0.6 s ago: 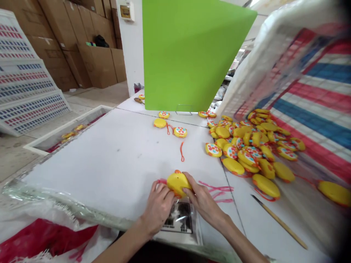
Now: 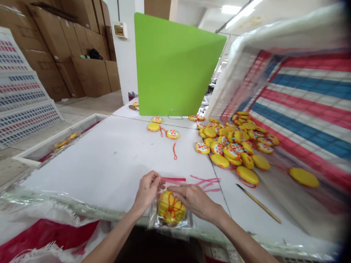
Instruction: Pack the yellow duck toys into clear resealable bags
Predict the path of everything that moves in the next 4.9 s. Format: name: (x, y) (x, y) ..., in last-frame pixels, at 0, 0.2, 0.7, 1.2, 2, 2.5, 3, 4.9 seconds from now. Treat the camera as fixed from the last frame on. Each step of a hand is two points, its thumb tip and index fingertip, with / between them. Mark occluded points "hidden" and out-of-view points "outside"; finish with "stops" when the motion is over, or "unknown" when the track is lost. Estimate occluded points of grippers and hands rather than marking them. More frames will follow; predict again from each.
yellow duck toy: (172, 207) (172, 209) (169, 197) (168, 197) (170, 197) (171, 194) (173, 193) hidden
clear resealable bag: (172, 205) (171, 204) (169, 195) (168, 194) (170, 194) (171, 192) (173, 192) hidden
pink peel-off strip: (173, 179) (171, 178) (164, 178) (164, 178) (165, 179) (197, 178) (211, 184) hidden
right hand: (174, 191)/(167, 191) (170, 193)/(172, 195) (165, 179)/(165, 182) (161, 174)/(158, 175) (169, 173)/(169, 175) (206, 171)/(204, 173) (226, 181)/(226, 185) (177, 144)/(177, 140)

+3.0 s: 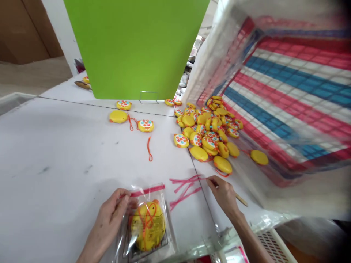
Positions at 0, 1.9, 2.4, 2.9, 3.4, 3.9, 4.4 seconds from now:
yellow duck toy: (145, 126) (145, 126) (143, 129) (144, 150) (160, 177) (161, 202) (154, 189)
clear resealable bag: hidden (145, 207) (148, 204) (143, 221) (151, 224) (151, 230) (151, 233)
right hand: (208, 180)/(207, 184) (152, 143)/(151, 136) (141, 134)/(139, 128) (143, 146)/(145, 142) (162, 189)/(169, 176) (167, 213)/(169, 191) (157, 198)/(159, 183)

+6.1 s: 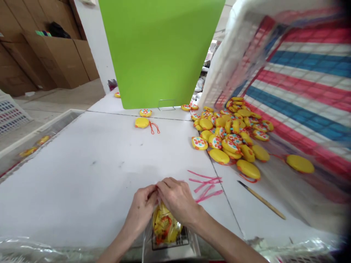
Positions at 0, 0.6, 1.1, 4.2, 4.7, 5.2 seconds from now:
yellow duck toy: (166, 224) (168, 221) (169, 217) (38, 130) hidden hidden
yellow duck toy: (142, 123) (142, 123) (142, 123) (142, 123) (141, 121) (159, 141)
clear resealable bag: (167, 226) (168, 220) (169, 223) (34, 131) hidden hidden
left hand: (159, 193)/(163, 199) (154, 188)/(157, 195) (158, 190)/(158, 194) outside/(9, 118) (138, 122)/(135, 118) (157, 140)/(157, 129)
right hand: (161, 191)/(161, 193) (226, 176)/(225, 180) (241, 195)/(235, 188) unknown

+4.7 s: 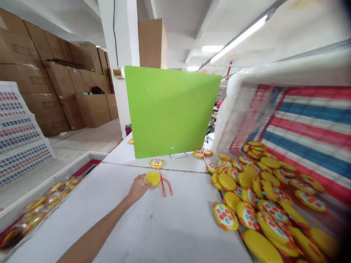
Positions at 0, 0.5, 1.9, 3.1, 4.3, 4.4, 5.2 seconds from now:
yellow duck toy: (152, 178) (172, 208) outside outside outside outside outside
left hand: (150, 183)/(146, 175) (170, 212)/(170, 193) outside outside outside outside outside

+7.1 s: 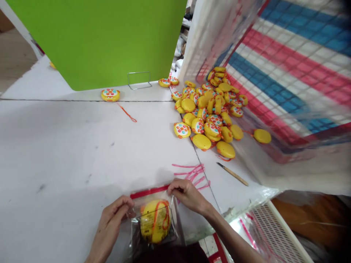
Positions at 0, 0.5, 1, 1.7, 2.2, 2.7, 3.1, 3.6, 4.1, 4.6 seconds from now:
yellow duck toy: (202, 142) (201, 141) (177, 149) (145, 167) (137, 157) (141, 175) (146, 174) (135, 161) (111, 135) (111, 135)
yellow duck toy: (182, 130) (182, 130) (182, 130) (182, 130) (182, 130) (182, 130) (182, 130) (182, 130) (177, 128) (152, 154)
right hand: (173, 191)/(168, 196) (199, 154)/(196, 145) (181, 155)/(177, 144) (145, 172)/(144, 162) (155, 161)/(152, 156) (149, 177)/(146, 162) (149, 171)/(148, 161) (162, 162)/(157, 158) (178, 136)/(176, 123) (156, 162)/(155, 143)

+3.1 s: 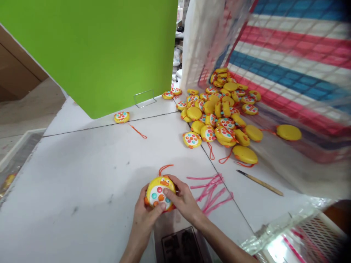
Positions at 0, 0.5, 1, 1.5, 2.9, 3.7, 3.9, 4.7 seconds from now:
yellow duck toy: (161, 194) (150, 180) (126, 156) stops
yellow duck toy: (192, 140) (192, 140) (187, 138) (165, 169) (164, 182) (149, 161) stops
yellow duck toy: (245, 155) (245, 155) (245, 155) (245, 155) (245, 155) (241, 149) (231, 151) (201, 176)
left hand: (163, 197)/(156, 184) (152, 181)/(148, 175) (151, 180)/(154, 176) (166, 170)/(161, 163) (166, 183)/(162, 178) (159, 183)/(158, 175) unknown
right hand: (164, 190)/(162, 179) (175, 178)/(170, 173) (188, 147)/(184, 135) (170, 178)/(166, 159) (171, 180)/(168, 172) (247, 157)/(242, 144) (236, 160)/(234, 147) (210, 191)/(216, 164)

